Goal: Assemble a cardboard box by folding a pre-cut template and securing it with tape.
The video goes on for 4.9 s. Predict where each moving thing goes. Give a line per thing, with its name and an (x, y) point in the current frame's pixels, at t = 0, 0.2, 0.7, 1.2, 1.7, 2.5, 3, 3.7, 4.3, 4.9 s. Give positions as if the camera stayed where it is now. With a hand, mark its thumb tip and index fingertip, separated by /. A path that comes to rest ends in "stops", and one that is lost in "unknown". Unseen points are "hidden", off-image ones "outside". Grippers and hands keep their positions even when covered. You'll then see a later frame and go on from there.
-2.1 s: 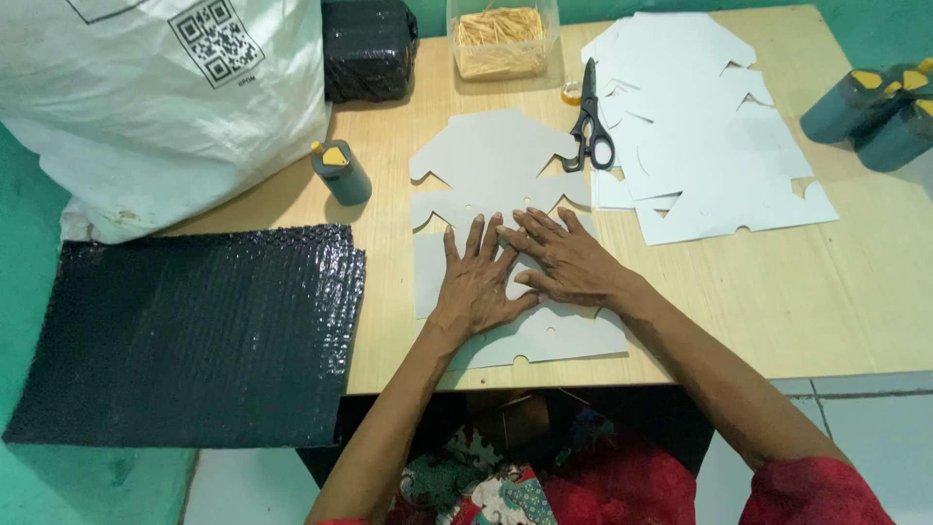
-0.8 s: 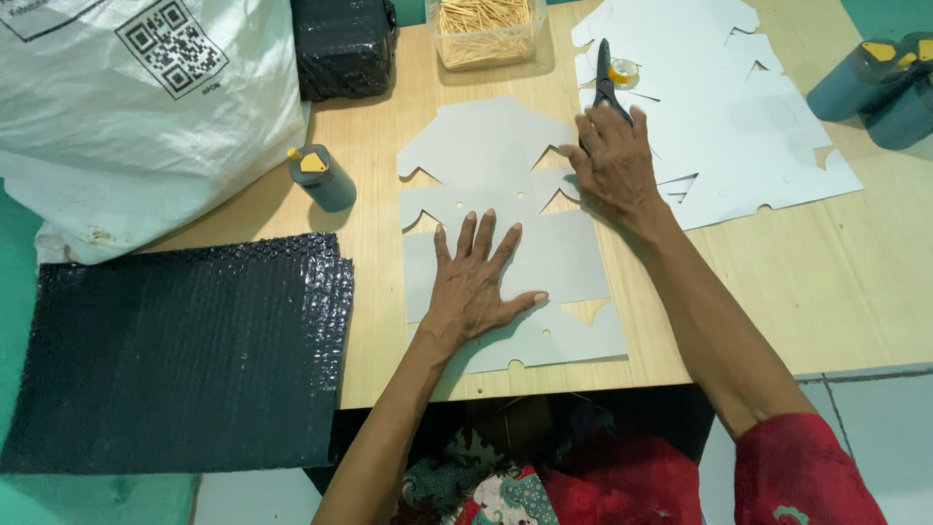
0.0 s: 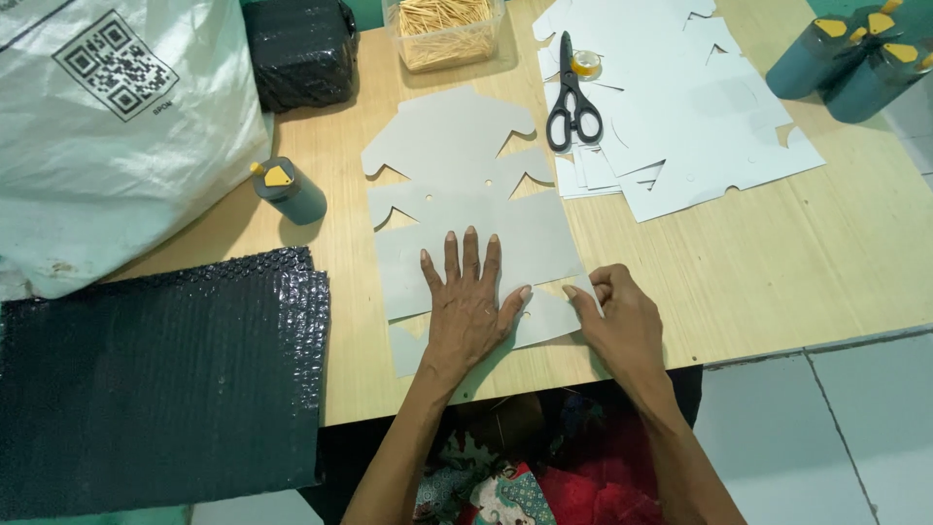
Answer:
pre-cut cardboard box template: (472, 226) (473, 225) (470, 225) (467, 230) (466, 230) (463, 230) (461, 232) (448, 233) stops
left hand: (530, 290)/(497, 243) (534, 291)/(496, 243) (509, 289)/(499, 247) (507, 289)/(513, 250) (507, 288)/(513, 249) (508, 296)/(519, 252) (509, 296)/(498, 242) (509, 294)/(499, 249) (509, 294)/(494, 246) (511, 289)/(490, 247)
right hand: (569, 291)/(591, 285) (547, 311)/(559, 292) (535, 343)/(524, 306) (552, 241)/(565, 246) (569, 222)/(573, 222) (557, 209)/(549, 221) (511, 274)/(500, 261) (512, 155)/(539, 139) (472, 211)/(472, 199) (486, 162)/(489, 164)

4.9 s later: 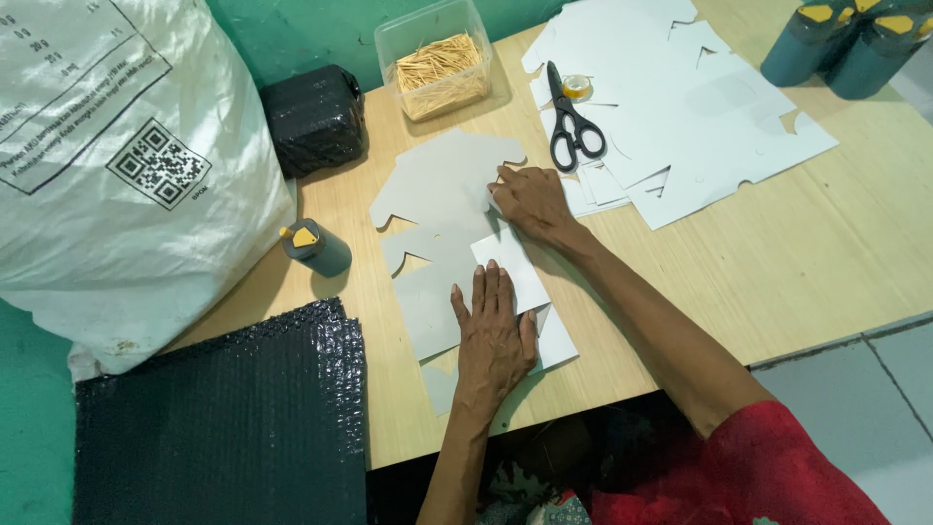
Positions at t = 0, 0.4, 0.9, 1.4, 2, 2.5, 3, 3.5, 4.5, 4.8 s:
pre-cut cardboard box template: (464, 262) (468, 261) (468, 262) (467, 258) (465, 268) (467, 250) stops
left hand: (532, 313)/(506, 274) (534, 315)/(509, 276) (534, 317)/(510, 277) (534, 314)/(511, 274) (535, 317)/(510, 276) (513, 297)/(507, 256) (460, 352)/(413, 349) (459, 365)/(412, 360) (452, 335)/(412, 315) (437, 310)/(405, 306)
right hand: (492, 193)/(496, 194) (489, 186)/(540, 143) (500, 161)/(525, 127) (485, 163)/(490, 143) (457, 200)/(465, 173) (511, 173)/(534, 144) (479, 304)/(494, 257) (470, 331)/(492, 258) (480, 318)/(485, 264) (480, 315)/(484, 264)

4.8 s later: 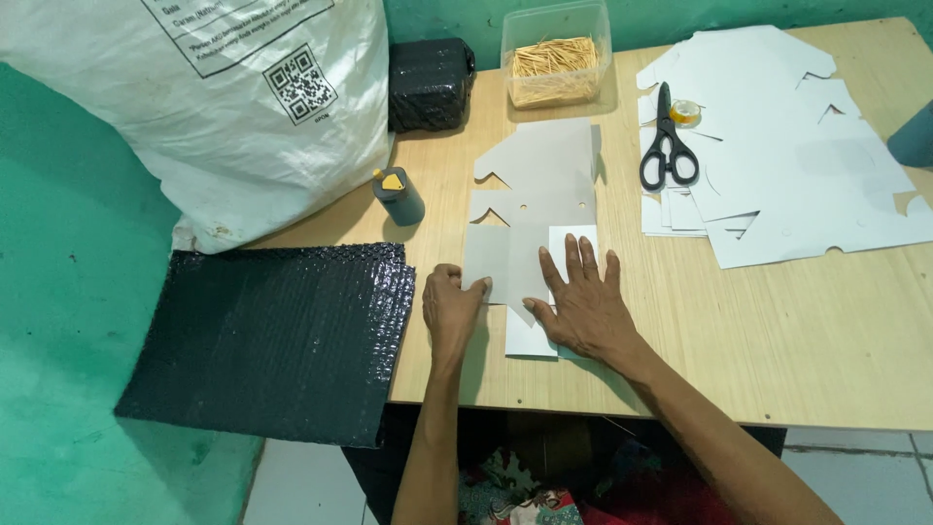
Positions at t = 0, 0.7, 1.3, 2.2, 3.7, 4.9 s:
pre-cut cardboard box template: (535, 233) (547, 231) (551, 231) (556, 237) (559, 240) (542, 208)
left hand: (486, 284)/(458, 272) (526, 278)/(528, 251) (530, 210)/(526, 200) (560, 137)/(547, 138) (576, 316)/(531, 260) (498, 316)/(508, 300)
right hand: (525, 299)/(541, 255) (538, 293)/(537, 257) (531, 290)/(535, 261) (536, 292)/(537, 263) (573, 263)/(598, 218) (574, 220)/(563, 214)

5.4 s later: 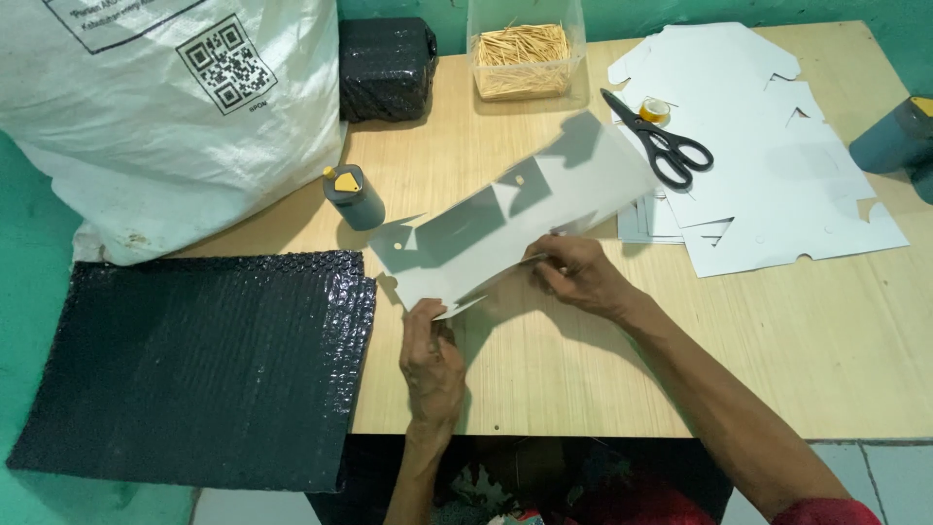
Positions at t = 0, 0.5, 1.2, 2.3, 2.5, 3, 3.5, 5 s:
pre-cut cardboard box template: (518, 216) (551, 220) (584, 264) (595, 274) (597, 275) (598, 272) (588, 269) (584, 274)
left hand: (433, 333)/(442, 311) (447, 309)/(462, 305) (470, 293)/(481, 288) (482, 297)/(488, 297) (485, 296)/(490, 295) (482, 269)/(492, 267) (487, 287)/(495, 279) (498, 271)/(502, 255)
right hand: (529, 263)/(525, 261) (529, 270)/(515, 253) (529, 273)/(522, 274) (522, 282)/(510, 281) (516, 297)/(506, 282) (507, 296)/(515, 298) (499, 291)/(504, 294) (518, 279)/(508, 272)

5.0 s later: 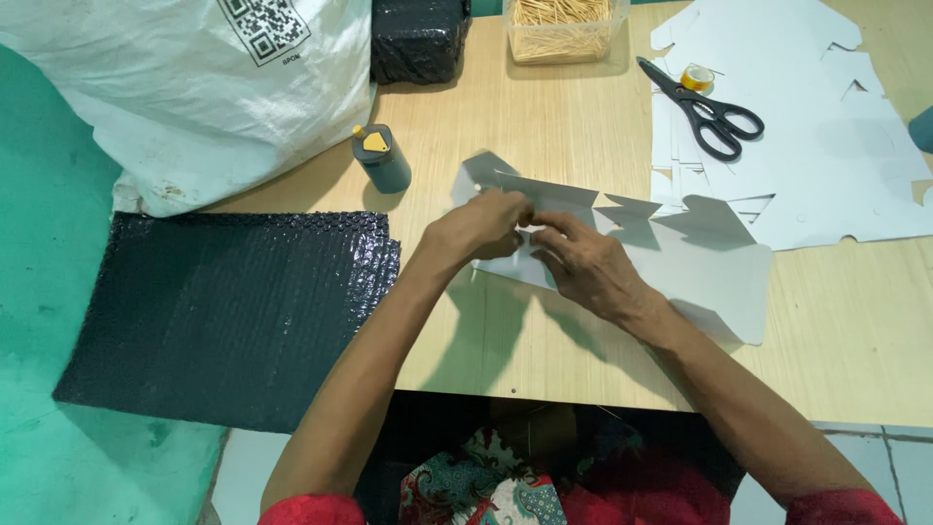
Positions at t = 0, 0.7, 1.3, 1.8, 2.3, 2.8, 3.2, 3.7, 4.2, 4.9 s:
pre-cut cardboard box template: (609, 248) (614, 246) (622, 244) (620, 236) (610, 236) (600, 241) (597, 240) (589, 251) (587, 252) (605, 244)
left hand: (521, 242)/(526, 227) (435, 261)/(445, 257) (515, 275)/(516, 275) (517, 263)/(517, 259) (528, 265)/(518, 255) (517, 256)/(527, 254) (491, 305)/(485, 321) (470, 238)/(464, 227) (468, 250)/(468, 241) (552, 308)/(536, 314)
right hand: (541, 250)/(531, 242) (555, 239)/(536, 227) (555, 259)/(530, 258) (546, 284)/(542, 274) (530, 274)/(528, 263) (513, 282)/(512, 276) (534, 256)/(520, 256) (502, 224)/(496, 223) (450, 208)/(437, 201) (476, 205)/(463, 204)

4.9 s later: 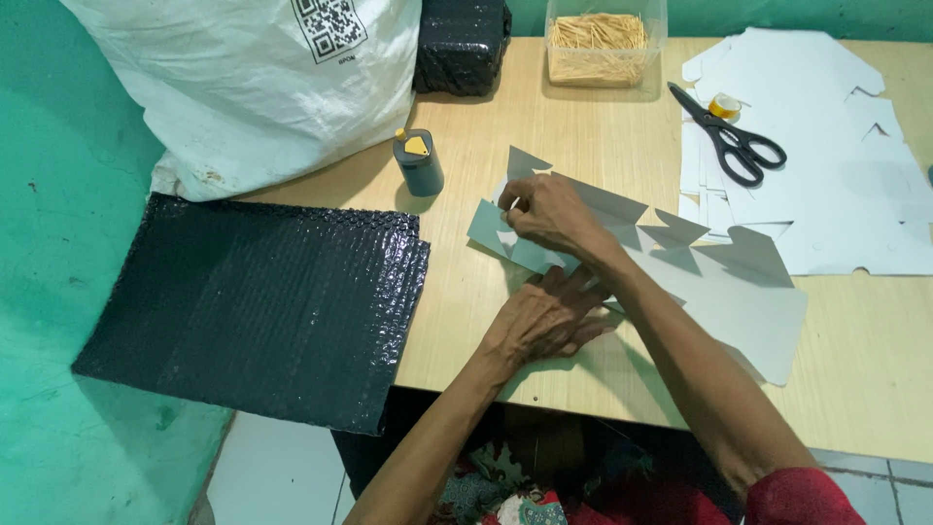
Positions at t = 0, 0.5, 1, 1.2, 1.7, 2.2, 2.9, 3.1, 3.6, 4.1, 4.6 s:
pre-cut cardboard box template: (639, 262) (626, 258) (633, 256) (638, 258) (652, 257) (653, 258) (655, 259) (655, 259) (656, 258) (660, 251) (669, 252)
left hand: (581, 321)/(563, 327) (603, 302)/(597, 278) (586, 305)/(576, 305) (586, 303)/(569, 307) (552, 268)/(555, 261) (511, 229)/(509, 219) (523, 223)/(518, 223) (521, 225)/(516, 227) (526, 236)/(529, 236) (535, 242)/(542, 233) (556, 252)/(578, 221)
right hand: (513, 215)/(500, 213) (527, 235)/(495, 210) (541, 229)/(523, 223) (546, 228)/(532, 226) (562, 222)/(545, 219) (585, 233)/(563, 226) (579, 231)/(561, 234) (570, 234)/(560, 242) (562, 238)/(557, 245) (571, 236)/(551, 230) (591, 260)/(568, 236)

